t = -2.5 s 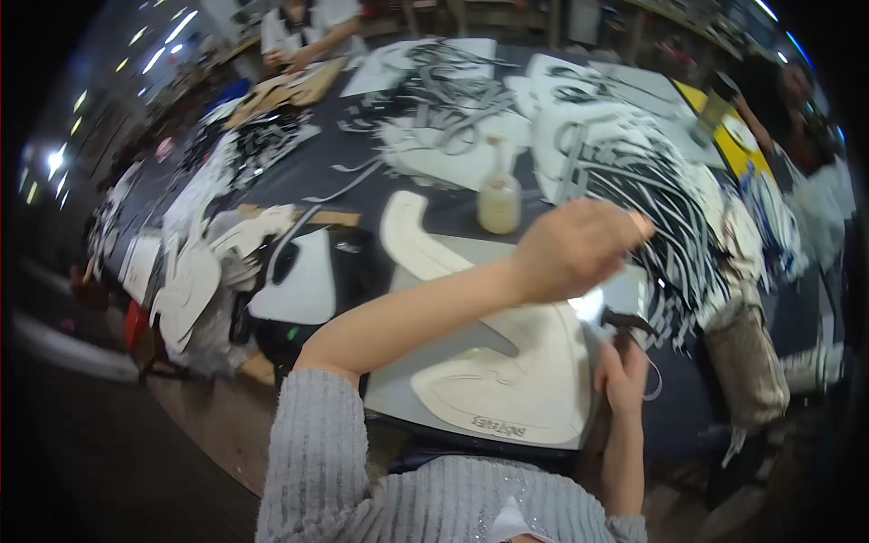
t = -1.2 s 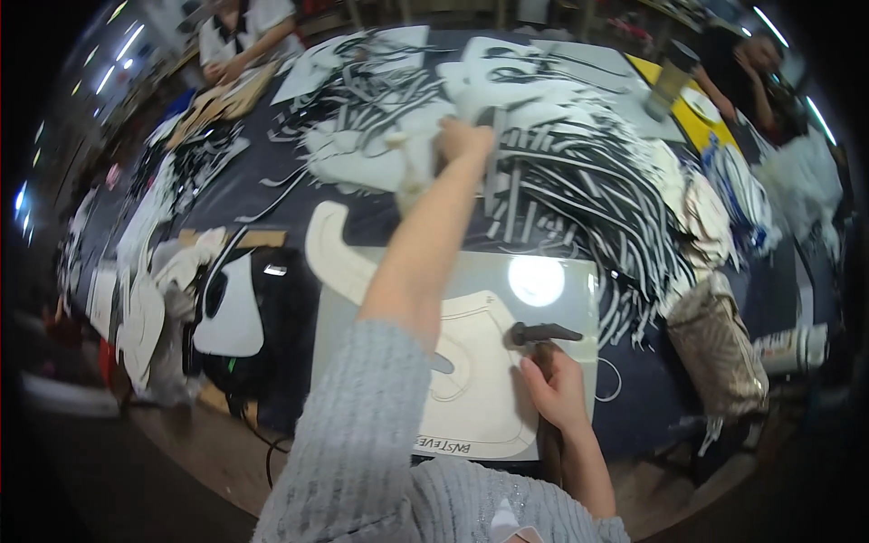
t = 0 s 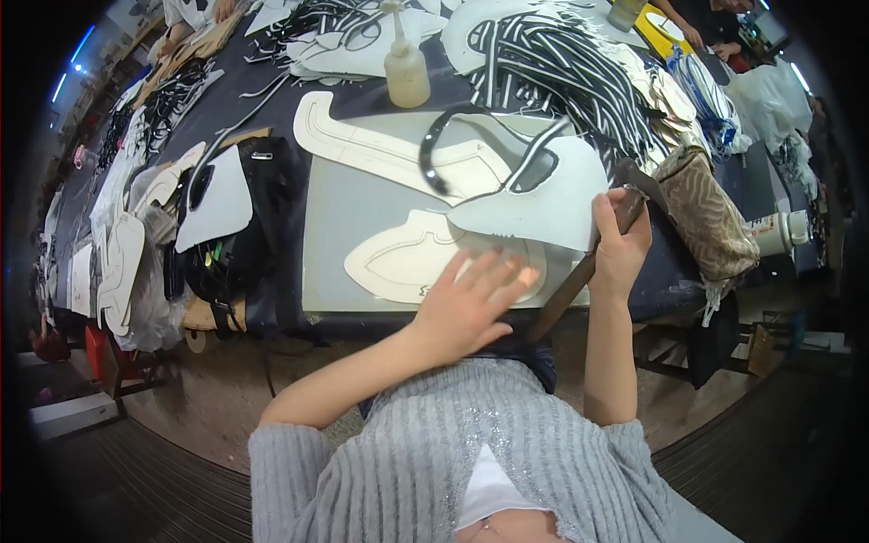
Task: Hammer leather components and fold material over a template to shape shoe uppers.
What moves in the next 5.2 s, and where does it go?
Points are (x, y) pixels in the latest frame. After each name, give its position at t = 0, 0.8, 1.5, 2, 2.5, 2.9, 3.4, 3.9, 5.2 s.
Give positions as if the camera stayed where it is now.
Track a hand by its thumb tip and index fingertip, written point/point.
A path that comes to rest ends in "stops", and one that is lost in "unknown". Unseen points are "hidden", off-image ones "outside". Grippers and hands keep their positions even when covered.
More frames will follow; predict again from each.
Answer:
wooden-handled hammer: (629, 206) (534, 223) (497, 200) (493, 201) (502, 203) stops
cream cardboard shoe template: (432, 244) (432, 206) (431, 232) (431, 227) (443, 239) (451, 240) (455, 246) stops
white leather shoe upper with black trim: (546, 206) (434, 271) (434, 291) stops
left hand: (506, 327)/(528, 277) (388, 261)/(353, 218) (370, 290)/(317, 237) (379, 292)/(335, 240) (411, 320)/(390, 278) (417, 317)/(390, 281) (404, 308)/(360, 267) (402, 321)/(382, 286) (382, 320)/(359, 292)
right hand: (600, 193)/(609, 194) (501, 245)/(519, 233) (476, 235)/(487, 213) (477, 237)/(491, 211) stops

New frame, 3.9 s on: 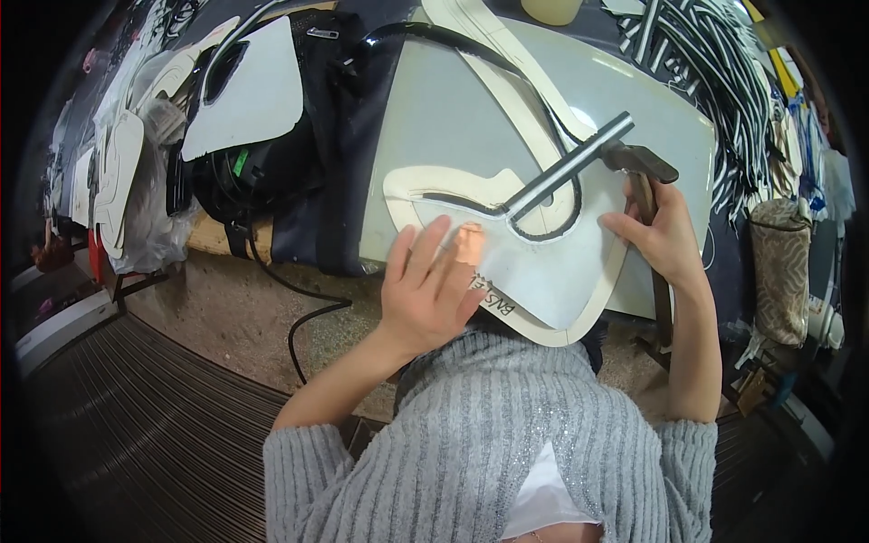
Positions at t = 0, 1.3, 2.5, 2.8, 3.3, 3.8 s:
wooden-handled hammer: (642, 190) (642, 185) (650, 162) (646, 164) (649, 155) (643, 154)
cream cardboard shoe template: (549, 206) (547, 205) (513, 153) (503, 160) (507, 142) (510, 183)
white leather shoe upper with black trim: (546, 266) (542, 264) (572, 237) (567, 234) (566, 250) (567, 225)
left hand: (486, 290)/(476, 244) (461, 282)/(443, 245) (572, 272)/(603, 213) (576, 277)/(597, 218) (555, 264)/(594, 198) (522, 310)/(569, 253)
right hand: (603, 214)/(626, 196) (603, 214)/(623, 190) (629, 185)/(644, 179) (629, 191)/(644, 181) (630, 179)/(641, 170) (627, 171)/(640, 160)

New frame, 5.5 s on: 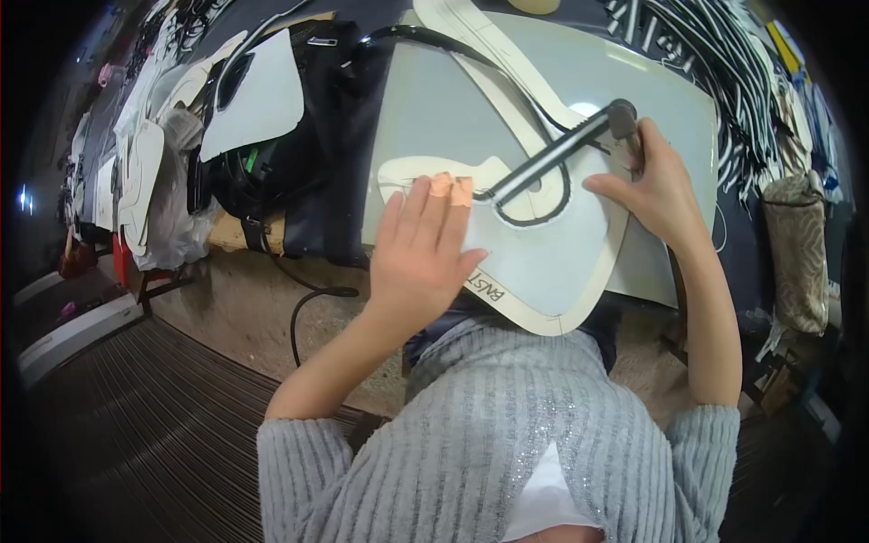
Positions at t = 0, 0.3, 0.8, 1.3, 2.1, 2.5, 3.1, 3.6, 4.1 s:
wooden-handled hammer: (631, 141) (633, 144) (649, 139) (603, 170) (603, 182) (602, 189) (628, 175) (625, 147) (610, 157)
cream cardboard shoe template: (538, 193) (536, 191) (552, 181) stops
white leather shoe upper with black trim: (543, 252) (542, 251) (577, 224) (546, 249) (552, 251) (548, 252) (556, 250) stops
left hand: (474, 253)/(463, 186) (471, 255)/(475, 190) (532, 299)/(564, 244) (560, 121)/(597, 57) (517, 194)/(539, 148) (552, 150)/(593, 101) (564, 164)/(595, 147) (559, 163)/(581, 147) (550, 150)/(570, 132)
right hand: (591, 183)/(631, 151) (593, 183)/(635, 152) (625, 153)/(646, 150) (605, 195)/(625, 199) (603, 201)/(625, 202) (601, 204)/(627, 210) (616, 193)/(636, 203) (623, 168)/(646, 180) (620, 177)/(640, 184)

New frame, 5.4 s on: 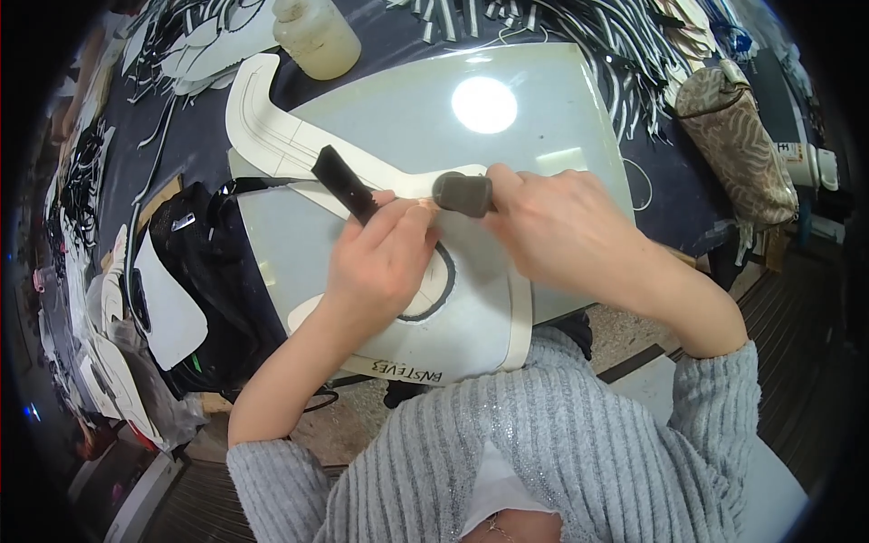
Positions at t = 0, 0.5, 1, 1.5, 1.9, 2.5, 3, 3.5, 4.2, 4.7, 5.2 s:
wooden-handled hammer: (468, 194) (478, 180) (504, 172) (489, 189) (465, 184) (451, 186) (464, 186) (447, 173) (552, 169) (507, 136) (520, 157)
cream cardboard shoe template: (434, 277) (434, 277) (434, 277) (434, 277) (434, 277) (434, 277) (434, 277) (434, 277) (444, 266) (510, 278) (499, 248)
white leather shoe upper with black trim: (472, 307) (477, 307) (477, 306) (481, 306) (477, 303) (478, 305) (478, 303) (478, 305) (490, 302) (544, 303) (548, 289)
left hand: (431, 228)/(433, 211) (429, 230)/(428, 211) (439, 201)/(426, 166) (413, 213)/(419, 178) (412, 209)/(403, 168) (406, 204)/(393, 158) (400, 210)/(401, 168) (404, 211)/(408, 200) (435, 350)/(435, 279) (478, 237)/(506, 180) (428, 237)/(426, 187)
right hand: (483, 219)/(518, 206) (487, 207)/(520, 197) (502, 198)/(538, 196) (492, 213)/(525, 208) (476, 211)/(506, 201) (472, 213)/(492, 195) (472, 208)/(504, 203) (455, 205)/(491, 193) (527, 186)/(535, 199) (504, 206)/(514, 173) (503, 208)/(526, 184)

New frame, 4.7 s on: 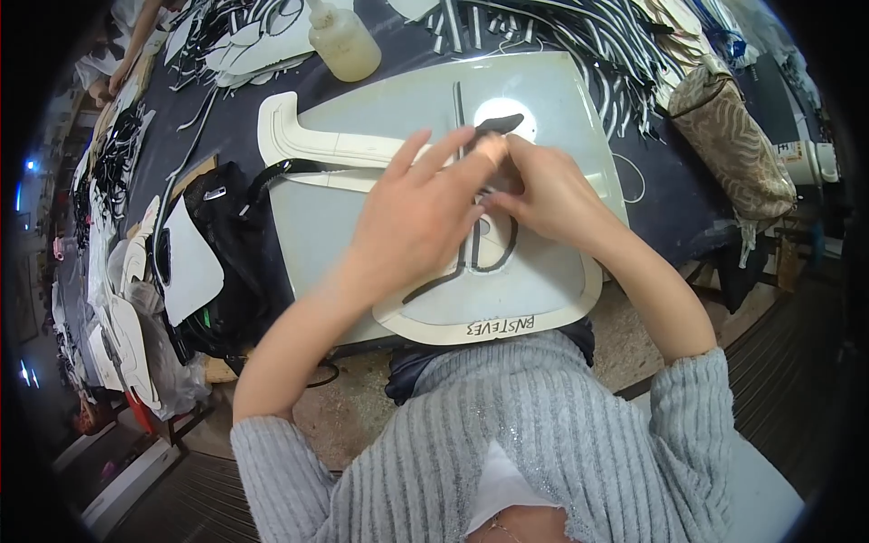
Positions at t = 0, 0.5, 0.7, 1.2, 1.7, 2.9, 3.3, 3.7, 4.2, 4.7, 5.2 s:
wooden-handled hammer: (500, 130) (512, 149) (505, 148) (508, 149) (497, 143) (505, 148) (523, 136) (527, 138) (512, 137) (513, 141) (506, 132)
cream cardboard shoe template: (494, 242) (490, 224) stops
left hand: (469, 211)/(488, 154) (429, 217)/(429, 173) (436, 184)/(437, 138) (439, 186)/(434, 140) (441, 193)/(457, 170) (464, 171)/(445, 128) (469, 164)/(444, 130) (477, 159)/(445, 128) (460, 166)/(443, 129) stops
right hand: (498, 192)/(507, 164) (496, 194)/(518, 173) (494, 194)/(515, 175) (501, 192)/(520, 177) (493, 166)/(522, 168) (512, 164)/(528, 158) (521, 155)/(542, 161) (530, 158)/(547, 160) (518, 156)/(545, 155) stops

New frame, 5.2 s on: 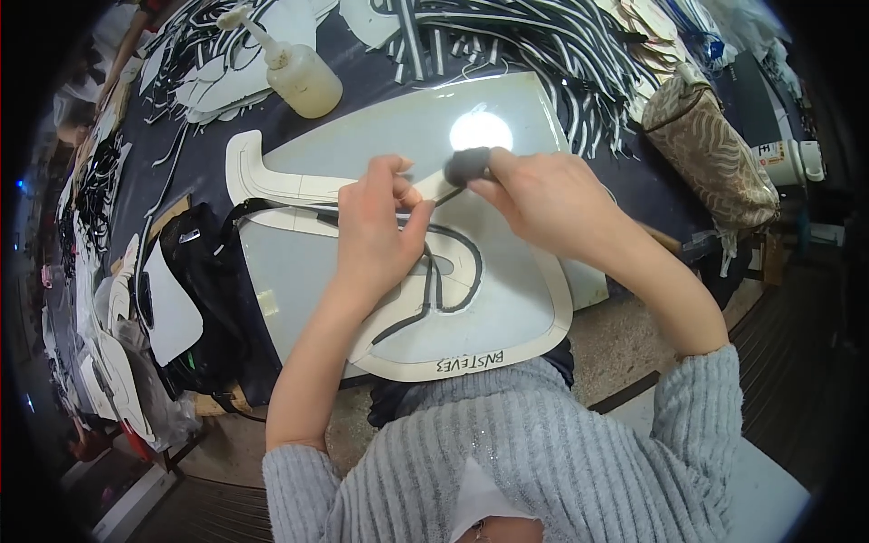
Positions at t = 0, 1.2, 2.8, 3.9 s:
wooden-handled hammer: (472, 166) (454, 182) (465, 199) (447, 189)
left hand: (426, 203)/(410, 169) (387, 225)/(403, 204) (394, 223)/(402, 186) (391, 225)/(394, 207)
right hand: (483, 195)/(507, 185) (447, 207)/(483, 201) (459, 219)/(486, 212) (435, 213)/(472, 205)

